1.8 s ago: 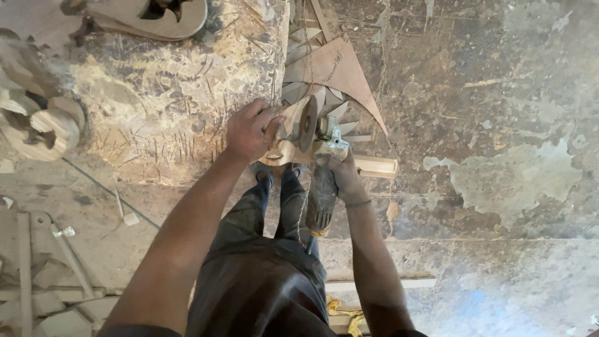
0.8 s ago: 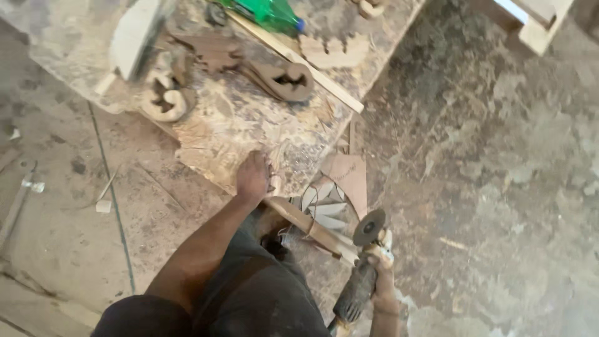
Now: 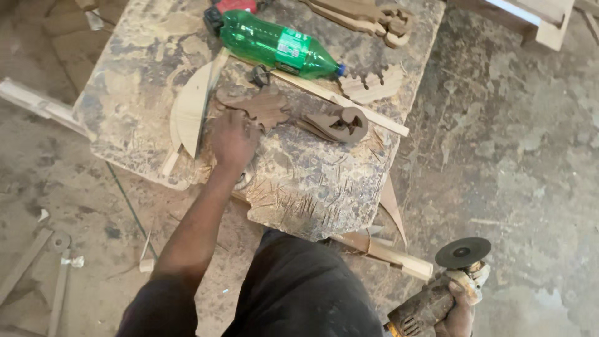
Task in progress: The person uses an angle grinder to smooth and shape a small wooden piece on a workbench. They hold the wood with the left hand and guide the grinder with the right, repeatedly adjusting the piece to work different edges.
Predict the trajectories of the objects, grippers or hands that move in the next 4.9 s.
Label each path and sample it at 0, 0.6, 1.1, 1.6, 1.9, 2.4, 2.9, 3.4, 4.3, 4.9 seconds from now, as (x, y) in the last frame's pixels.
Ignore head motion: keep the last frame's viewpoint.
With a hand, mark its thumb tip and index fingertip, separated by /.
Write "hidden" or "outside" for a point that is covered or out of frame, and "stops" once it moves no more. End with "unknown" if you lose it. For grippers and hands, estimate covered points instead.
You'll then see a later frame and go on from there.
angle grinder: (440, 293) outside (440, 330) (439, 297) (424, 277) (421, 259) (420, 251) (411, 266) (407, 272) (376, 287)
pale carved wooden scroll piece: (249, 165) (228, 170) stops
brown leaf-shaped wooden piece: (260, 107) (274, 128) (336, 208) (356, 195) (361, 198) stops
left hand: (254, 126)/(239, 113) (298, 165)/(275, 118) (341, 212)/(333, 183) (353, 186)/(338, 170) (355, 185)/(343, 170) (357, 185)/(347, 174) stops
right hand: (454, 285)/(449, 272) outside/(444, 328) (455, 326)/(454, 309) (440, 292)/(434, 278) (419, 277)/(414, 251) (412, 259)/(402, 230) (412, 255)/(399, 225) (403, 267)/(397, 240) (398, 271)/(396, 242) (373, 284)/(380, 263)

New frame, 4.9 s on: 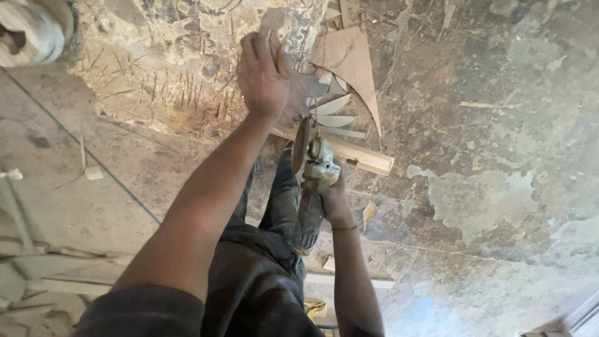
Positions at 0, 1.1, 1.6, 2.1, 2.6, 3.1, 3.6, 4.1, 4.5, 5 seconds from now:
angle grinder: (314, 187) (341, 173) (378, 164) (379, 139) (377, 145) (378, 165) (372, 160) (374, 182) (356, 185) (360, 164)
left hand: (281, 43)/(263, 27) (264, 52)/(246, 36) (273, 36)/(242, 10) (276, 39)/(247, 18) (276, 41)/(249, 17) (278, 40)/(251, 16) (279, 37)/(250, 13) (273, 34)/(241, 10) (289, 40)/(269, 32) (289, 47)/(278, 47)
right hand: (310, 184)/(322, 159) (333, 170)/(340, 141) (367, 165)/(362, 130) (369, 147)/(356, 110) (367, 152)/(355, 117) (365, 169)/(360, 131) (359, 162)/(356, 126) (364, 182)/(366, 150) (351, 182)/(357, 155) (347, 162)/(350, 129)

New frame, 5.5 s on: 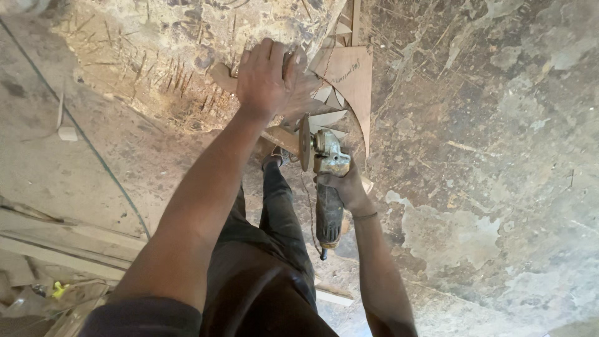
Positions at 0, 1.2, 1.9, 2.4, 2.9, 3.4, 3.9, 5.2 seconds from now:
angle grinder: (328, 184) (338, 186) (309, 201) (307, 197) (320, 205) (330, 192) (337, 182) (343, 179)
brown leaf-shaped wooden piece: (279, 88) (280, 97) (287, 100) (286, 100) (276, 97) (286, 109) stops
left hand: (294, 57)/(282, 53) (291, 59)/(281, 59) (296, 63)/(286, 60) (295, 60)/(287, 61) (256, 76)/(245, 74) (285, 70)/(276, 69) (289, 71)/(279, 73) (286, 71)/(281, 74)
right hand: (321, 180)/(331, 151) (328, 182)/(336, 150) (306, 195)/(316, 175) (303, 191)/(318, 169) (319, 200)/(325, 184) (325, 185)/(335, 160) (327, 176)/(335, 145) (331, 178)/(335, 144)

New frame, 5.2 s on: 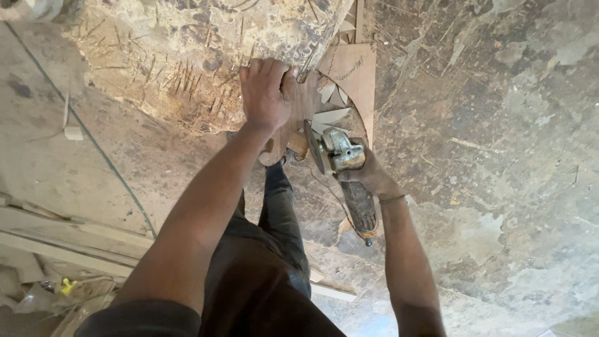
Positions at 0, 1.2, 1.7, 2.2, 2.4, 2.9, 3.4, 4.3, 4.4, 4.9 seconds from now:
angle grinder: (349, 178) (328, 199) (325, 189) (323, 187) (326, 189) (323, 206) (327, 192) (312, 210) (316, 206) (297, 224)
brown leaf-shaped wooden piece: (292, 110) (295, 103) (297, 103) (298, 101) (297, 101) (296, 102) (297, 101) (297, 102) (297, 102) (299, 97)
left hand: (293, 71)/(288, 74) (287, 66)/(283, 68) (281, 63)/(276, 63) (281, 64)/(276, 65) (283, 63)/(278, 66) (283, 62)/(279, 65) (281, 64)/(276, 66) (281, 60)/(280, 66) (281, 60)/(280, 64) (277, 57)/(278, 62)
right hand: (338, 177)/(341, 143) (322, 197)/(330, 173) (319, 183)/(330, 157) (316, 182)/(328, 154) (316, 185)/(326, 156) (312, 206)/(323, 176) (317, 190)/(328, 160) (309, 208)/(321, 185) (311, 201)/(324, 176) (293, 218)/(310, 194)

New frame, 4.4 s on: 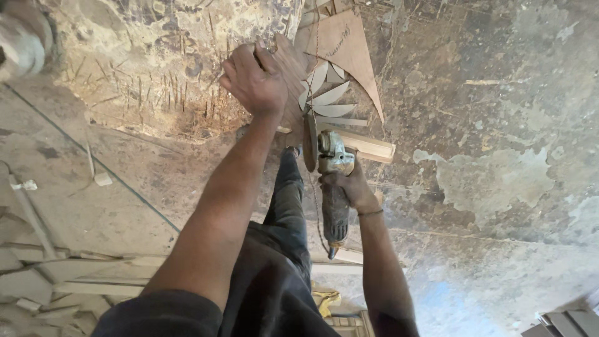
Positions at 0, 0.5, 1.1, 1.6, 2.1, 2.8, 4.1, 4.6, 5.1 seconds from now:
angle grinder: (334, 183) (321, 206) (341, 176) (338, 184) (334, 184) (338, 173) (323, 171) (328, 157) (317, 162)
brown leaf-shaped wooden piece: (285, 83) (286, 78) (282, 88) (282, 87) (271, 87) stops
left hand: (258, 46)/(259, 51) (253, 44)/(256, 49) (278, 48)/(269, 36) (267, 40)/(259, 38) (254, 45)/(237, 33) (276, 55)/(252, 43) (262, 59)/(251, 59) (261, 61)/(249, 63) (260, 67)/(248, 66)
right hand: (328, 179)/(335, 152) (314, 201)/(326, 174) (333, 174)/(339, 143) (330, 180)/(344, 148) (332, 175)/(336, 157) (336, 161)/(344, 143) (323, 161)/(327, 147) (328, 144)/(328, 134) (323, 149)/(322, 138)

